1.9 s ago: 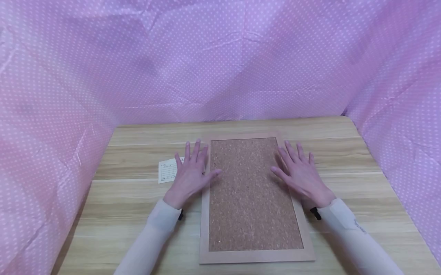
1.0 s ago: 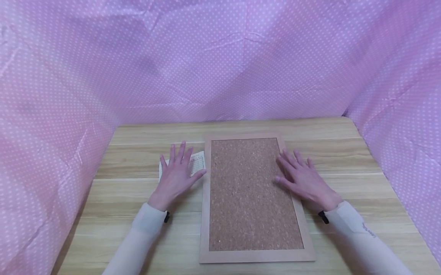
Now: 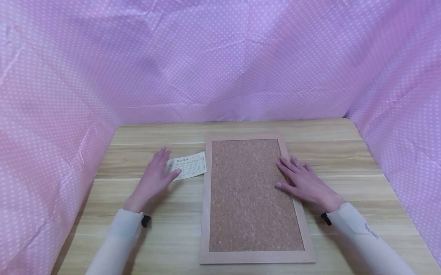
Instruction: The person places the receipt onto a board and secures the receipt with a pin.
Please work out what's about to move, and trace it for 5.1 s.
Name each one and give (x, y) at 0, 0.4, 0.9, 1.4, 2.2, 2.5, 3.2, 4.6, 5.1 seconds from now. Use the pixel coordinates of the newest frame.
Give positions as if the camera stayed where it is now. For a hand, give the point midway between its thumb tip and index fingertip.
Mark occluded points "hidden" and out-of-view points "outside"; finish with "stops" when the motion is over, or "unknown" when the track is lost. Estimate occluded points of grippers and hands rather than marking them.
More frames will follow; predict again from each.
pale yellow paper receipt: (183, 167) (183, 167) (183, 167) (183, 168) (180, 176) (178, 175) (177, 172) (183, 166) (199, 167)
left hand: (172, 160) (163, 160) (159, 160) (159, 164) (159, 166) (157, 164) (156, 164) (166, 159) (183, 160)

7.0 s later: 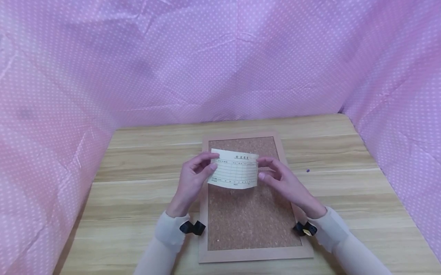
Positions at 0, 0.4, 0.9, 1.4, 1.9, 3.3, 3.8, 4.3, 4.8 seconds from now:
pale yellow paper receipt: (234, 170) (237, 170) (239, 175) (242, 176) (244, 177) (245, 181) stops
left hand: (216, 161) (213, 165) (215, 171) (218, 175) (221, 178) (223, 181) (223, 184) stops
right hand: (257, 170) (262, 169) (264, 173) (266, 174) (266, 175) (267, 179) (266, 178) (266, 179) (273, 178)

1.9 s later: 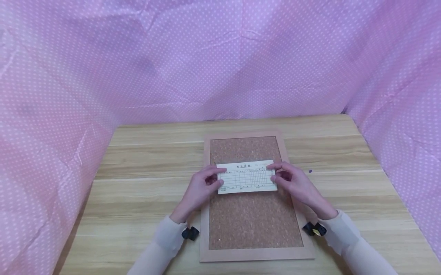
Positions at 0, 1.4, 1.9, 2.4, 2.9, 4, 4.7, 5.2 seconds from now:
left hand: (223, 178) (225, 181) (225, 183) (224, 184) (223, 185) stops
right hand: (268, 175) (269, 179) (268, 178) (268, 179) (276, 178) (314, 161) (311, 169) (311, 172)

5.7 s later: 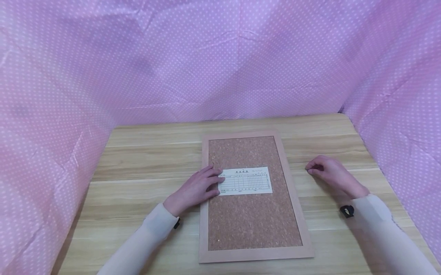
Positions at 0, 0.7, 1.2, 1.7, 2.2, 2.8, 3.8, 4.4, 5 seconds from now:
small blue push pin: (307, 170) (304, 169) (301, 168) (295, 167) (286, 169) (276, 171) (257, 171) (249, 169) (246, 169)
right hand: (309, 171) (306, 171) (302, 170) (297, 169) (288, 171) (278, 173) (259, 173) (250, 171) (244, 170)

